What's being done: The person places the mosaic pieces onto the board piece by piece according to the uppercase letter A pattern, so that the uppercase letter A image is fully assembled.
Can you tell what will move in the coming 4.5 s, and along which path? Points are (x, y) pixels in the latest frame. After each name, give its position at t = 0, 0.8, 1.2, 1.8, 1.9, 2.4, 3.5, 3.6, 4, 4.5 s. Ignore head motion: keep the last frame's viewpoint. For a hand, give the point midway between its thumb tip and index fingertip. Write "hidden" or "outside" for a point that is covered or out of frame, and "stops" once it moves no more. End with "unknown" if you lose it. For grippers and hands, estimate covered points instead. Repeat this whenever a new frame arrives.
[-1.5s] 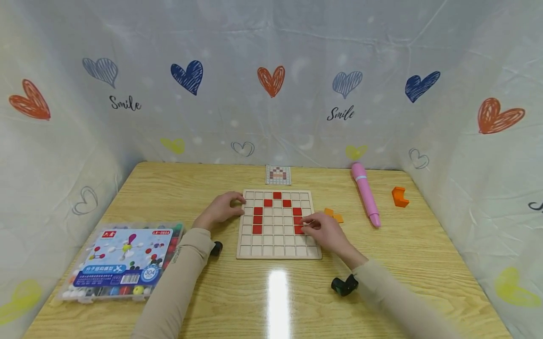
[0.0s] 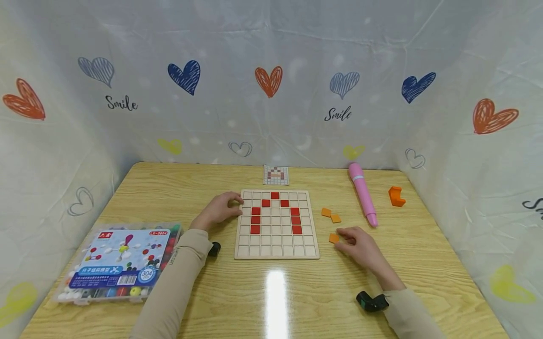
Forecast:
orange square mosaic tile: (334, 238) (334, 239) (333, 239) (326, 227) (320, 224) (284, 219) (266, 220) stops
right hand: (335, 238) (330, 240) (331, 239) (322, 227) (316, 225) (282, 220) (265, 220) (264, 220) (270, 221) (309, 226)

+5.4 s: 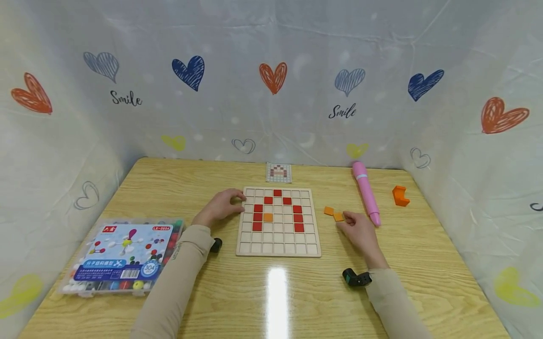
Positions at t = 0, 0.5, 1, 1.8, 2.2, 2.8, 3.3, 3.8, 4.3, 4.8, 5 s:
orange square mosaic tile: (339, 217) (337, 216) (338, 216) (340, 214) (339, 208) (322, 210) (301, 216) (287, 217) (281, 218) stops
right hand: (339, 219) (336, 217) (337, 217) (340, 213) (339, 207) (320, 210) (300, 217) (286, 218) (280, 218) stops

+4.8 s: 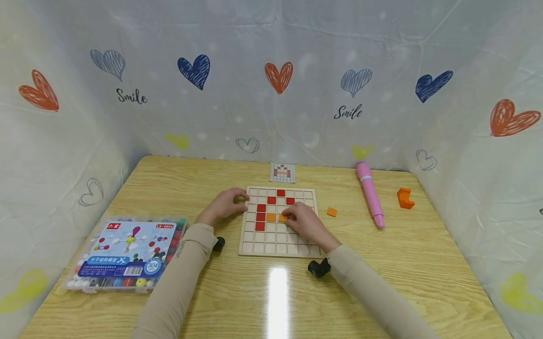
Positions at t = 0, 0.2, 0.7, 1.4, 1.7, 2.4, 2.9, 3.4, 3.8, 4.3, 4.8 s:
right hand: (281, 218) (281, 218) (280, 218) (281, 218) (290, 215) (341, 229) (343, 222) (333, 212) (330, 210) stops

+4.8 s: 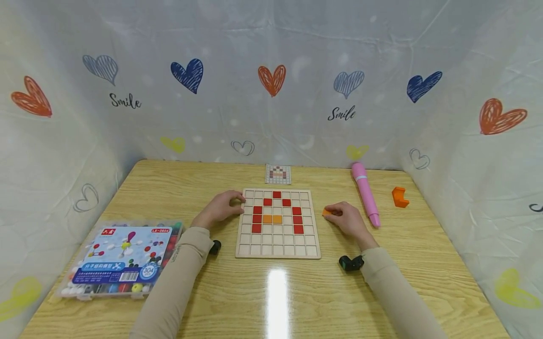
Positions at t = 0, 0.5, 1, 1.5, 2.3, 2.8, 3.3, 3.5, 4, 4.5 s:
orange square mosaic tile: (326, 213) (325, 213) (321, 212) (311, 212) (294, 219) (291, 217) (287, 220) (287, 220) (286, 219) hidden
right hand: (324, 213) (324, 211) (318, 211) (310, 212) (293, 219) (290, 217) (286, 220) stops

